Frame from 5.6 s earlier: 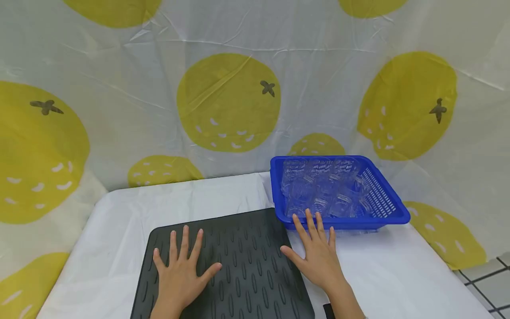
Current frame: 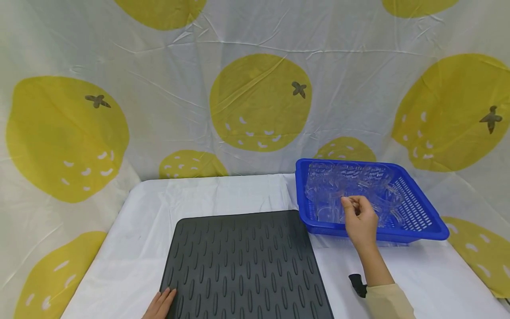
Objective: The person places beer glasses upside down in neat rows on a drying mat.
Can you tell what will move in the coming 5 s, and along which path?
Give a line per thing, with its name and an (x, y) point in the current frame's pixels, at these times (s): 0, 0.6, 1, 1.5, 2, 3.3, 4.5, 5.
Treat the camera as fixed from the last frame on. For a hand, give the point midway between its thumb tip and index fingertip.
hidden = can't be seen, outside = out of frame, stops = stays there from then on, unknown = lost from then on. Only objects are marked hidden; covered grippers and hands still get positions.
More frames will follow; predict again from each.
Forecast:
clear glass beer mug: (327, 200) (327, 198) (325, 196) (321, 193) (308, 198) (284, 211) (270, 219) (266, 221)
right hand: (351, 201) (354, 199) (351, 199) (347, 198) (333, 203) (309, 215) (295, 221) (290, 223)

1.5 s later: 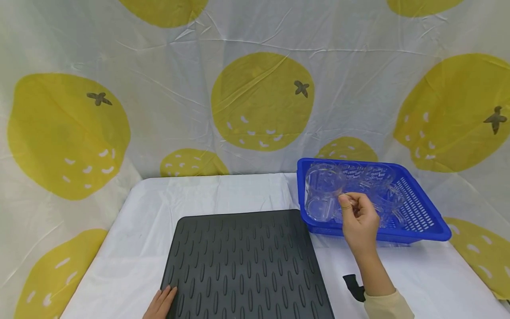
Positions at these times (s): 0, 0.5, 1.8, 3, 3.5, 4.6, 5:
clear glass beer mug: (323, 193) (310, 197) (286, 210) (271, 218) (267, 221) (262, 227) (259, 229)
right hand: (349, 199) (335, 203) (311, 215) (296, 221) (291, 223) (287, 229) (284, 230)

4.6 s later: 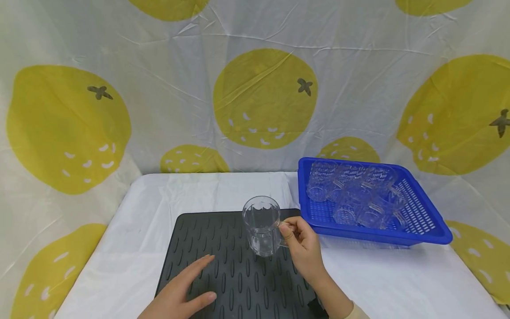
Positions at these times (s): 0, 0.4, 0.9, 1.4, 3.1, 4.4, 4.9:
clear glass beer mug: (262, 226) (259, 228) (256, 229) (250, 235) (245, 258) (241, 268) (235, 258)
left hand: (218, 274) (235, 240) (254, 244) (257, 242) (254, 235) (242, 240) (237, 237)
right hand: (287, 228) (284, 230) (281, 233) (276, 241) unknown

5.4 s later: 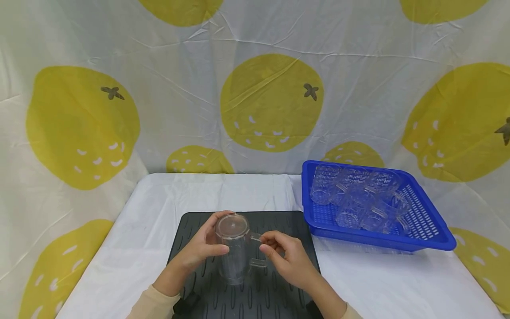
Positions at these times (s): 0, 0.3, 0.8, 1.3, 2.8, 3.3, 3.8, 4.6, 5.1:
clear glass beer mug: (235, 249) (229, 238) (215, 223) (202, 215) stops
left hand: (236, 231) (229, 222) (216, 212) (203, 203) (198, 201) (187, 202) (177, 220) (199, 268) (199, 282)
right hand: (265, 246) (257, 238) (241, 226) (226, 217) (222, 218) (233, 220) (257, 219) (311, 211) (350, 205)

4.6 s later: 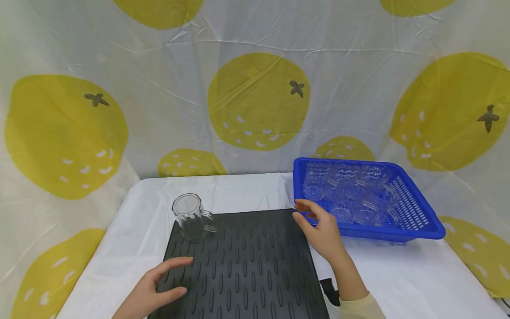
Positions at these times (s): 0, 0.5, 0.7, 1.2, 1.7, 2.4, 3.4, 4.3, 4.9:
left hand: (191, 272) (192, 286) (195, 292) (196, 300) stops
right hand: (301, 209) (340, 201) (354, 199) (375, 198) (378, 202) (378, 204) (369, 208) (373, 207) (377, 204)

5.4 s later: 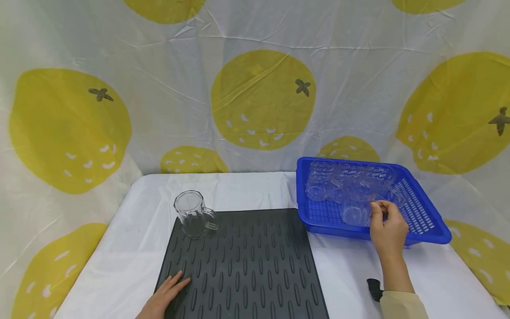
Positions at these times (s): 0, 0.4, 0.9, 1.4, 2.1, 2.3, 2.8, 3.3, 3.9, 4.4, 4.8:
clear glass beer mug: (359, 201) (361, 193) (354, 191) (331, 201) (306, 210) (299, 213) (283, 220) (271, 226) (261, 232) (258, 235) (252, 239)
left hand: (196, 298) (196, 298) (196, 299) (195, 300) (196, 300) (196, 301) (195, 297) (198, 296) (228, 248) (246, 245) (250, 245)
right hand: (383, 203) (389, 198) (385, 197) (364, 204) (334, 214) (327, 216) (311, 221) (297, 226) (287, 233) (282, 236) (277, 241)

